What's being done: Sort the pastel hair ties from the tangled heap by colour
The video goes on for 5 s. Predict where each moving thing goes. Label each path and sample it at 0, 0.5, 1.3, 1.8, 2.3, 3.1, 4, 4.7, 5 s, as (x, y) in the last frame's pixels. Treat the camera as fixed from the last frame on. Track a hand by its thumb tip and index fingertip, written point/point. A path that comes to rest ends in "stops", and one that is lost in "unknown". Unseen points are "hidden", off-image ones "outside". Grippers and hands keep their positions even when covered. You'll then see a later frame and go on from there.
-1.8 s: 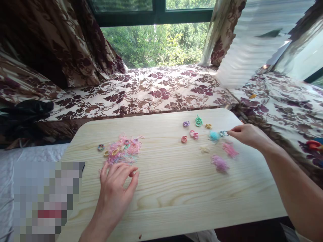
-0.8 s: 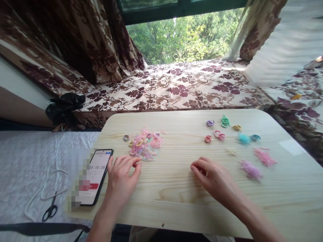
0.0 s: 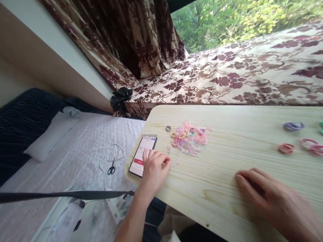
left hand: (167, 159)/(170, 163) (172, 165)/(174, 168) (179, 165)/(181, 171) (195, 173)/(199, 178) (207, 180)/(210, 186) (209, 177)/(212, 184) (212, 180)/(213, 186) (212, 181)/(216, 178) (213, 180)/(217, 181)
right hand: (236, 179)/(236, 179) (237, 178)/(237, 178) (238, 178)/(237, 178) (232, 183)/(225, 181) (225, 183)/(217, 182) (223, 180)/(213, 173) (222, 182)/(213, 178) (224, 181)/(219, 182) (222, 182)/(217, 182)

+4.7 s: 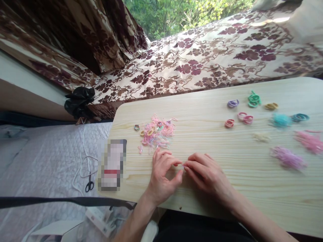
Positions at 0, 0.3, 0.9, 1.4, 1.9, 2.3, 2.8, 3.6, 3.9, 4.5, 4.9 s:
thin lilac hair tie: (183, 165) (184, 167) (182, 162) (184, 168) (192, 168) (228, 167) (310, 165) hidden hidden hidden hidden
left hand: (179, 167)/(181, 164) (179, 166)/(182, 166) (175, 162)/(177, 168) (180, 164)/(182, 171) (177, 163)/(180, 169) (180, 165)/(184, 163) (181, 166)/(184, 165) (178, 163)/(184, 162) (163, 157)/(169, 154) (166, 159)/(170, 155) (168, 156)/(171, 147)
right hand: (187, 165)/(184, 167) (186, 166)/(183, 167) (190, 164)/(185, 165) (186, 171)/(188, 170) (197, 167)/(195, 173) (230, 169)/(227, 180) (321, 165)/(309, 168) (240, 165)/(234, 159) (193, 162)/(188, 162) stops

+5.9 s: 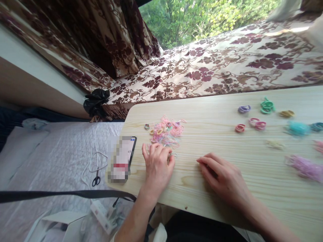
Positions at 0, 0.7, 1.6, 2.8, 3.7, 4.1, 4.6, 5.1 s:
thin turquoise hair tie: (173, 155) (173, 154) (194, 164) (202, 161) (302, 129) hidden hidden hidden
left hand: (170, 154)/(172, 155) (170, 153)/(173, 159) (188, 164)/(191, 169) (192, 158)/(195, 162) (184, 158)/(188, 157) (179, 157)/(183, 156) (174, 155)/(179, 155) (175, 154)/(179, 153)
right hand: (203, 163)/(198, 163) (203, 163)/(197, 163) (204, 165)/(198, 163) (207, 161)/(204, 166) (308, 127)/(303, 132) (309, 130)/(303, 132) (207, 158)/(202, 157) (207, 158)/(203, 157)

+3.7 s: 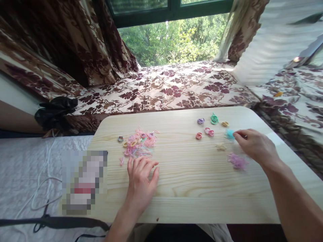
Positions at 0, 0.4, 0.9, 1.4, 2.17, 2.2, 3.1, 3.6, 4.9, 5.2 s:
thin pink hair tie: hidden hidden hidden hidden hidden hidden hidden (166, 167) (168, 166) (176, 164)
left hand: (155, 166)/(159, 165) (152, 166)/(155, 165) (147, 165)/(152, 164) (147, 163)/(152, 162) (142, 165)/(144, 168) (142, 165)/(144, 167) (155, 164)/(157, 169) (161, 168)/(165, 171) (159, 166)/(164, 165) (160, 167)/(165, 167)
right hand: (235, 133)/(234, 137) (234, 135)/(233, 136) (175, 164)/(171, 163) (175, 164)/(172, 163) (175, 164)/(172, 163) (175, 164)/(172, 163) (175, 164)/(172, 164) (174, 167)/(171, 165) (175, 164)/(172, 168) (180, 164)/(178, 168)

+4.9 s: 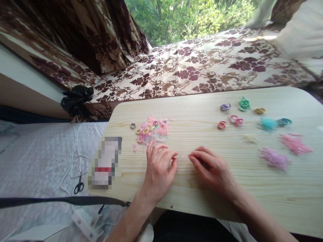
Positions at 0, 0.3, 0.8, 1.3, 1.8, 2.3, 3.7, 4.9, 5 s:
thin pink hair tie: (184, 157) (194, 156) (291, 151) (303, 149) hidden hidden hidden hidden hidden
left hand: (174, 156)/(179, 156) (175, 158)/(180, 157) (180, 159)/(184, 158) (179, 159)/(183, 158) (172, 156)/(177, 155) (166, 150)/(168, 141) (164, 153)/(168, 157) (182, 162)/(184, 165) (181, 161)/(184, 164)
right hand: (192, 156)/(188, 160) (199, 156)/(195, 160) (293, 153)/(291, 153) (310, 150)/(307, 149) (233, 157)/(229, 153) (194, 156)/(192, 156) (194, 157)/(191, 157) (193, 160)/(188, 158) (193, 160)/(188, 159)

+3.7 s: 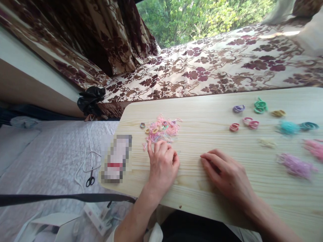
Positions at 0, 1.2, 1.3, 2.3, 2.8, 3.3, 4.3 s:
thin turquoise hair tie: hidden (196, 162) (197, 162) (206, 159) (303, 127) (297, 128) hidden
left hand: (173, 153)/(177, 158) (191, 164)/(194, 167) (191, 163)/(193, 165) (192, 157)/(196, 160) (185, 158)/(190, 157) (180, 156)/(185, 155) (177, 147)/(179, 140)
right hand: (204, 159)/(201, 159) (204, 162)/(198, 159) (203, 162)/(198, 160) (212, 159)/(208, 162) (309, 127)/(306, 128) (302, 128)/(300, 130) (204, 158)/(199, 156)

